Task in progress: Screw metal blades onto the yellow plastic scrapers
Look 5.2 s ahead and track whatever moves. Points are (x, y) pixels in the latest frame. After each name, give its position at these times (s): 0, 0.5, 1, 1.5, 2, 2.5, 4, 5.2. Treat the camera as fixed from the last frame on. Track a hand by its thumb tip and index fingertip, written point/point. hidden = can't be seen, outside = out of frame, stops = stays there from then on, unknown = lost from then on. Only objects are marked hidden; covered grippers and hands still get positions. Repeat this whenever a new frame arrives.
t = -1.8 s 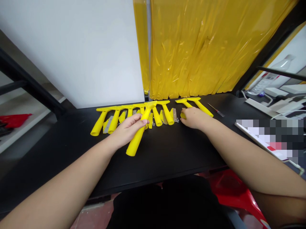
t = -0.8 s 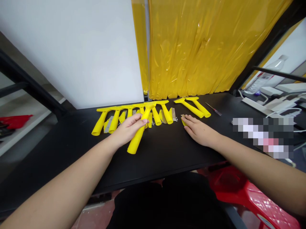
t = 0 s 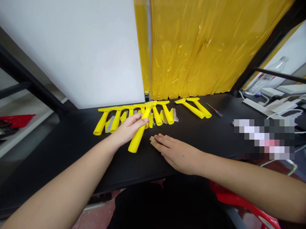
metal blade: (153, 139) (161, 141) stops
yellow clamp plate: (153, 144) (162, 147) (162, 147) (162, 147) (162, 147) (162, 147) (161, 148) (173, 133)
assembled yellow scraper: (201, 107) (195, 100) (196, 100) (199, 106) (198, 104) (194, 100) (200, 107) (200, 107)
right hand: (163, 155)/(152, 143) (190, 108)/(189, 105) (184, 111)/(185, 107) (199, 109)/(199, 104) (190, 107)/(193, 101) (186, 112)/(186, 105) (165, 159)/(164, 153) (176, 132)/(175, 132)

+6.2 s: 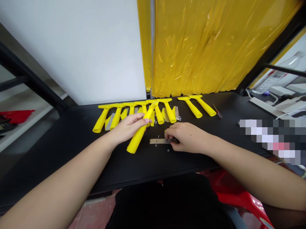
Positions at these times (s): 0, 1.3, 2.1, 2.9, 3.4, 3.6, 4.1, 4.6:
metal blade: (162, 141) (174, 114) (172, 114) (172, 114) (176, 116) (176, 115) (173, 112) (173, 113)
left hand: (151, 119)/(149, 126) (147, 122)/(151, 116) (151, 130)/(158, 121) stops
right hand: (174, 142)/(170, 142) (173, 106)/(172, 105) (171, 115)/(171, 110) (171, 116)/(173, 108) (171, 113)/(173, 107) (173, 112)/(174, 110) (172, 106)/(174, 108) (170, 109)/(172, 107)

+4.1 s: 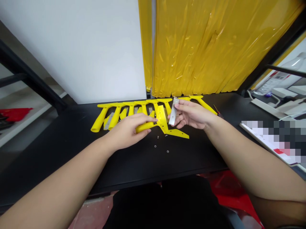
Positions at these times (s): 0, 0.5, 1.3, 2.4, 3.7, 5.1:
yellow scraper handle: (146, 126) (147, 126) (147, 128) (148, 128) (151, 128) (151, 133)
metal blade: (174, 113) (173, 113) (167, 123) (167, 122) (162, 124) (167, 136)
yellow clamp plate: (178, 133) (178, 133) (178, 133) (178, 133) (178, 134) (166, 128)
left hand: (149, 130)/(157, 122) (149, 130)/(157, 122) (150, 132)/(159, 125) (150, 131)/(159, 125) (150, 133)/(161, 128) (151, 134)/(160, 131)
right hand: (172, 106)/(175, 108) (170, 109)/(173, 107) (163, 124)/(167, 118) (159, 121)/(166, 121) (178, 138)/(179, 133) (160, 124)/(165, 120)

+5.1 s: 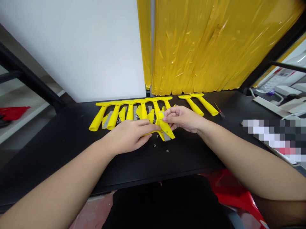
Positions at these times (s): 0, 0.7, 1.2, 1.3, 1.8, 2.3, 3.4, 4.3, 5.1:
yellow scraper handle: (151, 132) (150, 132) (150, 132) (150, 132) (149, 127) (142, 124) (153, 127) (138, 123) (148, 120)
metal blade: (166, 135) (167, 130) (167, 128) (167, 128) (165, 123) (159, 115) (168, 130) (155, 113) (164, 117)
yellow clamp plate: (166, 127) (163, 128) (163, 127) (163, 126) (161, 123) (155, 116) (164, 129) (152, 115) (160, 120)
left hand: (150, 133)/(159, 130) (150, 134)/(159, 129) (151, 133)/(158, 128) (150, 133)/(158, 128) (148, 130)/(157, 125) (144, 125)/(151, 121) (151, 133)/(159, 130) (141, 123)/(147, 119) (148, 128)/(156, 124)
right hand: (159, 123)/(165, 118) (158, 126)/(163, 123) (158, 126)/(162, 123) (158, 125)/(163, 123) (163, 120)/(169, 124) (169, 152)/(166, 154) (159, 119)/(165, 111) (157, 145)/(158, 148) (157, 129)/(163, 115)

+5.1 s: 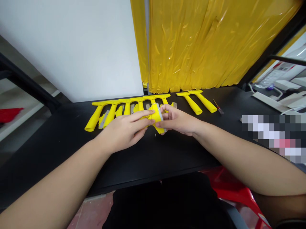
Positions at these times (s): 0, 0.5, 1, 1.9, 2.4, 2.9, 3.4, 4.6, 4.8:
yellow scraper handle: (145, 119) (139, 121) (127, 125) (128, 125) (133, 132) (133, 133) (132, 130) (126, 125) (128, 126)
metal blade: (161, 115) (159, 113) (144, 94) (148, 99) (154, 103) (157, 106) (151, 103) (140, 96) (141, 97)
small screwdriver: (219, 107) (219, 107) (205, 109) (173, 113) (169, 110) (165, 107) (163, 109) stops
small screw: hidden (164, 133) (164, 133) (163, 118) hidden hidden hidden hidden hidden
left hand: (145, 127)/(154, 123) (142, 126)/(153, 121) (137, 114)/(136, 105) (138, 113)/(135, 104) (147, 119)/(143, 110) (148, 122)/(144, 113) (144, 116)/(140, 108) (137, 111)/(131, 103) (139, 111)/(132, 104)
right hand: (154, 128)/(161, 114) (216, 100)/(218, 99) unknown

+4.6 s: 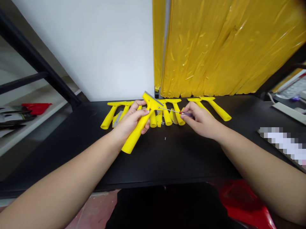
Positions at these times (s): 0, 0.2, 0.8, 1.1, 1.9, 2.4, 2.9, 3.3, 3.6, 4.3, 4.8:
yellow scraper handle: (139, 126) (141, 127) (144, 128) (146, 131) (144, 129) (144, 129) (145, 129) (145, 130) (144, 129) (137, 121) (139, 126)
metal blade: (154, 99) (155, 100) (157, 100) (160, 101) (158, 100) (158, 100) (158, 99) (159, 101) (158, 98) (148, 92) (155, 99)
small screwdriver: (179, 113) (179, 113) (179, 113) (180, 113) (179, 113) (178, 114) (179, 114) (179, 113) (179, 113) (169, 131) (168, 133)
left hand: (151, 113)/(145, 105) (153, 114)/(146, 106) (155, 118)/(147, 110) (156, 118)/(149, 111) (156, 118)/(148, 111) (156, 117)/(149, 111) (156, 117)/(148, 110) (156, 117)/(149, 110) (156, 117)/(147, 111) (146, 109)/(139, 101) (150, 113)/(146, 105)
right hand: (180, 117)/(185, 116) (180, 117)/(185, 116) (179, 116)/(183, 115) (182, 111)/(184, 119) (179, 111)/(183, 120) (179, 112)/(182, 120) (179, 110)/(184, 123) (179, 115)/(183, 119) (177, 112)/(182, 121) (170, 138)/(168, 138) (168, 136)/(168, 137)

